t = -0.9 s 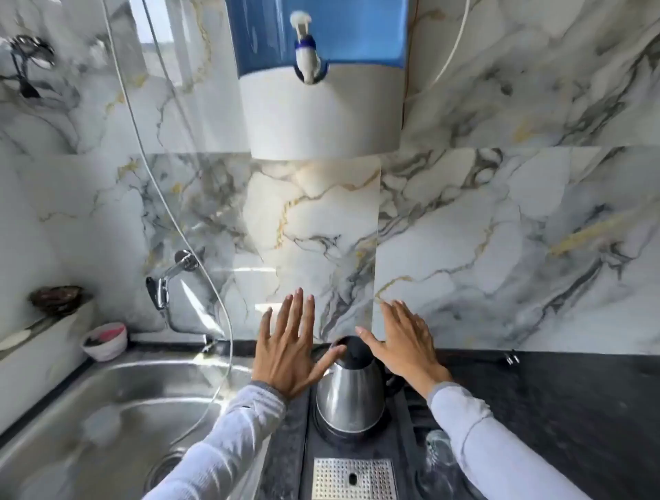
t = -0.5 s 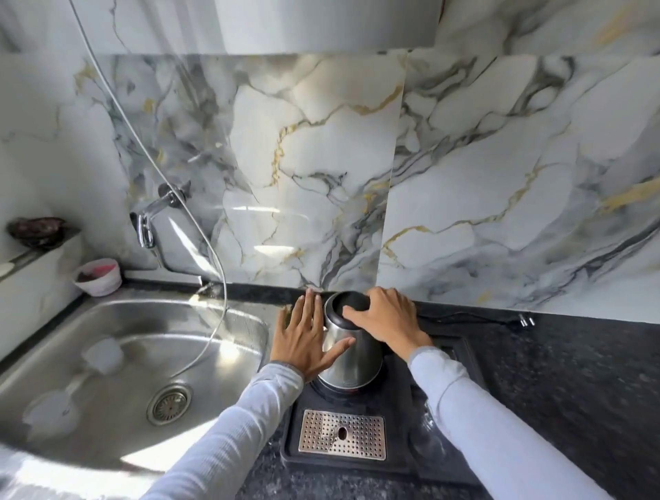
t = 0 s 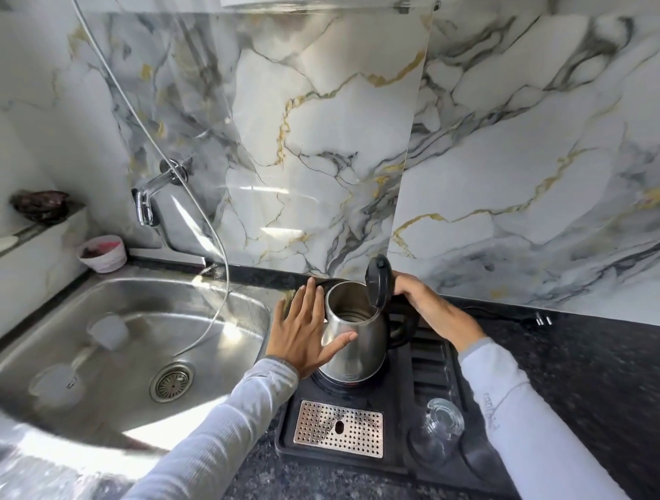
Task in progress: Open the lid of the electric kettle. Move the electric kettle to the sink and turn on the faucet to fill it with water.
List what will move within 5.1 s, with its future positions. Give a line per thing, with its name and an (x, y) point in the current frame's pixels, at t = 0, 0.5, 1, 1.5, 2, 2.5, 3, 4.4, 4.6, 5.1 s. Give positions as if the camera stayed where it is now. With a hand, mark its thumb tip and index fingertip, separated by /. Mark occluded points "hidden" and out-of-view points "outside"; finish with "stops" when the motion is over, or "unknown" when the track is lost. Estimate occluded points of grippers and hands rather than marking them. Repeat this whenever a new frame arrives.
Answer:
steel electric kettle with black lid: (356, 336) (354, 334) (352, 334) (242, 286) (142, 272) (147, 270) (140, 262) stops
left hand: (353, 334)/(317, 289) (353, 333)/(315, 288) (350, 329)/(312, 292) (237, 285)/(206, 249) (130, 264)/(119, 237) (160, 212)/(141, 218) (143, 210)/(145, 214) (125, 226)/(132, 211) (138, 211)/(149, 207) (134, 214)/(135, 206)
right hand: (386, 291)/(377, 296) (361, 306)/(385, 300) (357, 298)/(385, 297) (259, 248)/(286, 247) (157, 240)/(187, 243) (158, 241)/(185, 244) (155, 232)/(177, 234) (150, 231)/(175, 234) stops

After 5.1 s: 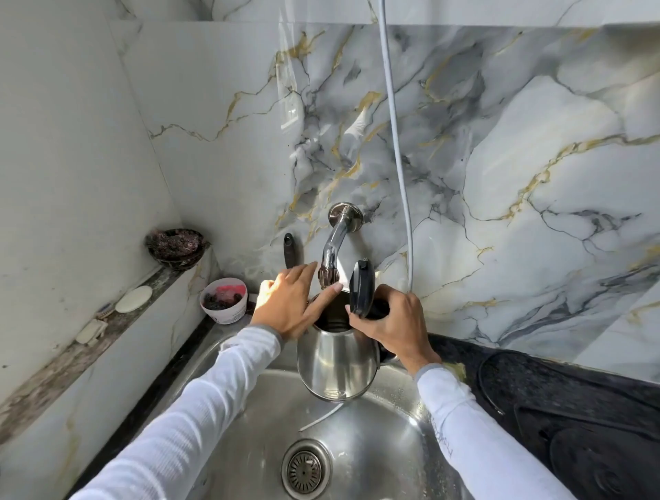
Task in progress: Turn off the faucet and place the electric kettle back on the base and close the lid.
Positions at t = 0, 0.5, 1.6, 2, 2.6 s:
steel electric kettle with black lid: (338, 348) (442, 410) outside outside outside
left hand: (338, 285)/(317, 265) (435, 418)/(384, 337) outside/(626, 407) outside/(627, 408) outside
right hand: (349, 307)/(369, 307) (455, 363)/(478, 361) outside outside outside

